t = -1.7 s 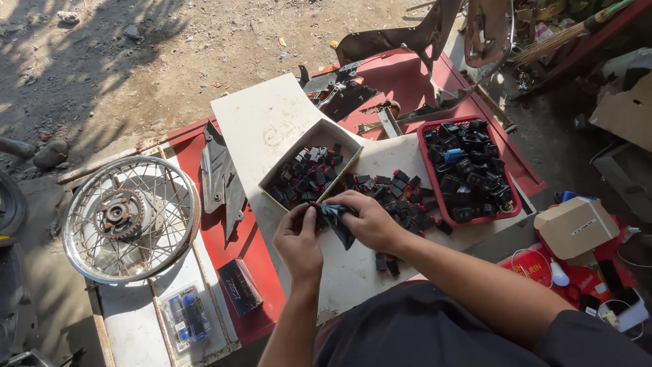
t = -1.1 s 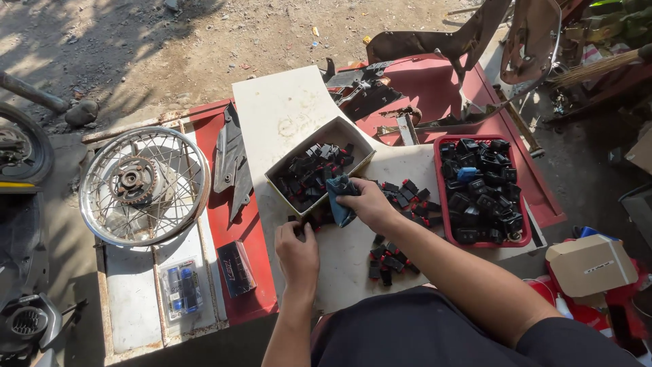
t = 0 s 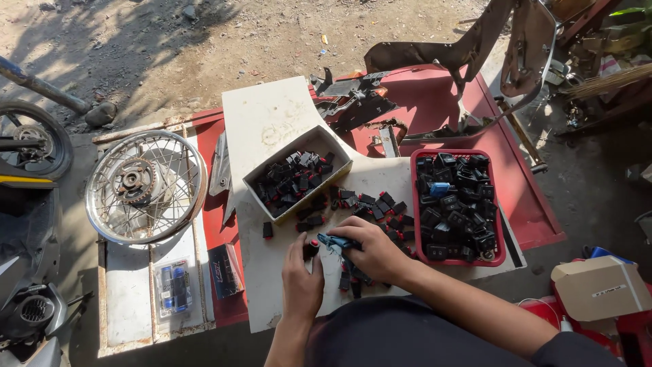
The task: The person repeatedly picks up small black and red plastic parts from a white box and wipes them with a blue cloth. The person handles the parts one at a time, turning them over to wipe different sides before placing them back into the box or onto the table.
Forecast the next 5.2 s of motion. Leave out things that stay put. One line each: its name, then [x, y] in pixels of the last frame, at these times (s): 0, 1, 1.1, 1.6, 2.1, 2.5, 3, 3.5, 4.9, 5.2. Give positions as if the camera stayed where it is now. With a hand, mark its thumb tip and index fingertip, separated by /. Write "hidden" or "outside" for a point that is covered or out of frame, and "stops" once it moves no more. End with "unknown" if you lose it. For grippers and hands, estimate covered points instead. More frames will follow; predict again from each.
blue cloth: [338, 248] [386, 212] [373, 218] [351, 245] [368, 227] [358, 247] [363, 255] [361, 257] [345, 246] [335, 242]
small black and red plastic part: [311, 249] [348, 232] [350, 230] [335, 236] [332, 235] [336, 233] [339, 241] [338, 234] [332, 244] [327, 241]
left hand: [319, 256]/[305, 234] [347, 243]/[347, 219] [342, 241]/[342, 215] [333, 245]/[332, 217] [322, 241]/[324, 219] [332, 244]/[337, 222] [338, 253]/[345, 229] [331, 244]/[336, 225] [329, 243]/[336, 224] [325, 241]/[332, 227]
right hand: [346, 251]/[330, 235] [391, 215]/[380, 194] [385, 224]/[367, 199] [362, 252]/[340, 231] [382, 237]/[358, 214] [367, 253]/[346, 231] [365, 255]/[347, 244] [370, 259]/[348, 242] [363, 250]/[334, 230] [356, 246]/[327, 228]

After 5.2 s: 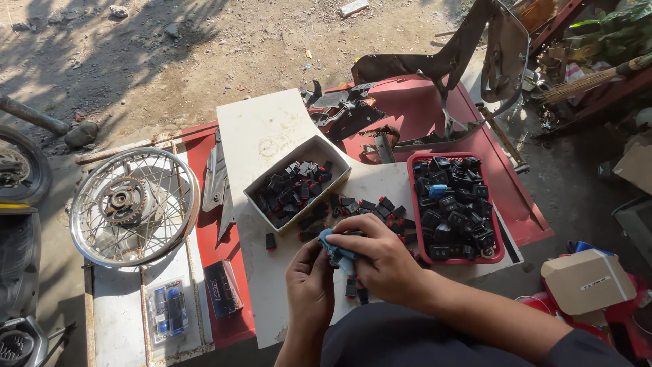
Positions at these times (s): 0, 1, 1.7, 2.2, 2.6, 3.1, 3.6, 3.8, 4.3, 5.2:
blue cloth: [339, 252] [340, 241] [353, 226] [339, 249] [348, 251] [362, 240] [354, 263] [368, 235] [357, 264] [336, 231]
small black and red plastic part: hidden [319, 252] [330, 234] [324, 243] [328, 244] [334, 247] [327, 256] [325, 256] [328, 257] hidden
left hand: [326, 253]/[332, 238] [323, 259]/[316, 248] [334, 241]/[336, 226] [316, 240]/[333, 228] [341, 258]/[346, 236] [340, 261]/[335, 235] [338, 267]/[332, 247] [340, 266]/[332, 237] [344, 267]/[324, 236] [267, 234]/[260, 228]
right hand: [359, 254]/[330, 239] [346, 246]/[332, 235] [366, 235]/[342, 214] [354, 257]/[327, 234] [363, 260]/[334, 245] [378, 242]/[348, 228] [363, 265]/[335, 253] [385, 249]/[355, 231] [363, 271]/[342, 261] [342, 230]/[323, 218]

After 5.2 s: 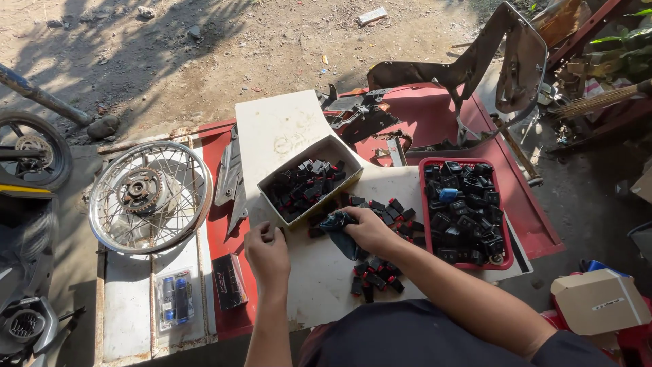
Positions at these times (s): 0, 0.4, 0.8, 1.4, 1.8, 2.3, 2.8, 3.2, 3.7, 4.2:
blue cloth: [341, 230] [340, 248] [341, 265] [365, 240] [336, 262] [359, 233] [350, 232] [338, 232] [331, 260] [342, 253]
small black and red plastic part: [268, 234] [280, 246] [326, 252] [339, 245] [322, 235] [326, 230] [325, 240] [322, 240] [317, 227] [319, 233]
left hand: [274, 230]/[267, 224] [290, 243]/[278, 235] [318, 254]/[318, 245] [330, 250]/[330, 239] [312, 241]/[315, 245] [321, 238]/[330, 224] [316, 243]/[319, 237] [330, 246]/[331, 229] [313, 241]/[316, 224] [311, 241]/[318, 228]
right hand: [348, 229]/[330, 217] [352, 245]/[332, 231] [355, 269]/[335, 247] [381, 242]/[357, 220] [353, 268]/[332, 261] [375, 239]/[351, 219] [363, 241]/[344, 220] [355, 242]/[333, 218] [348, 277]/[324, 251] [362, 264]/[335, 237]

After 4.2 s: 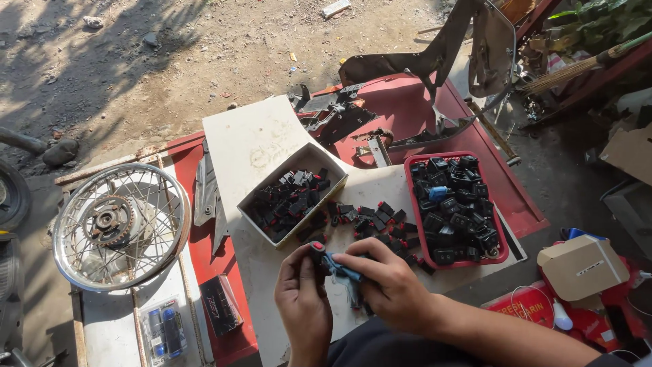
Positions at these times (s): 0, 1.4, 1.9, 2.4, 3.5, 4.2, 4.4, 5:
blue cloth: [343, 273] [386, 253] [378, 266] [360, 249] [350, 253] [347, 261] [358, 242] [363, 238]
left hand: [308, 261]/[314, 247] [330, 238]/[318, 225] [360, 280]/[362, 263] [326, 246]/[333, 240] [322, 251]/[326, 240] [328, 258]/[330, 231] [325, 259]/[329, 236] [321, 260]/[329, 255]
right hand: [365, 281]/[334, 258] [400, 259]/[381, 249] [394, 266]/[373, 258] [371, 261]/[353, 245] [357, 277]/[339, 260] [355, 271]/[337, 256] [371, 249]/[348, 235] [368, 250]/[352, 234]

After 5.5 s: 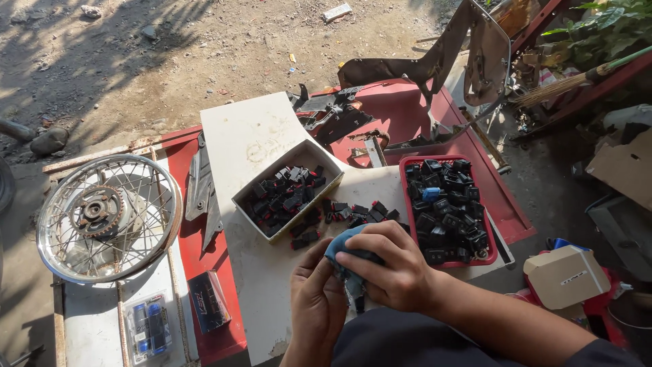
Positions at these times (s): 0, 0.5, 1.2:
blue cloth: [349, 255] [365, 231] [352, 258]
small black and red plastic part: [334, 263] [342, 249] [332, 260]
left hand: [328, 259]/[331, 240] [336, 264]/[330, 247] [343, 269]/[318, 257]
right hand: [353, 274]/[338, 256] [374, 244]/[355, 228] [356, 275]/[339, 257]

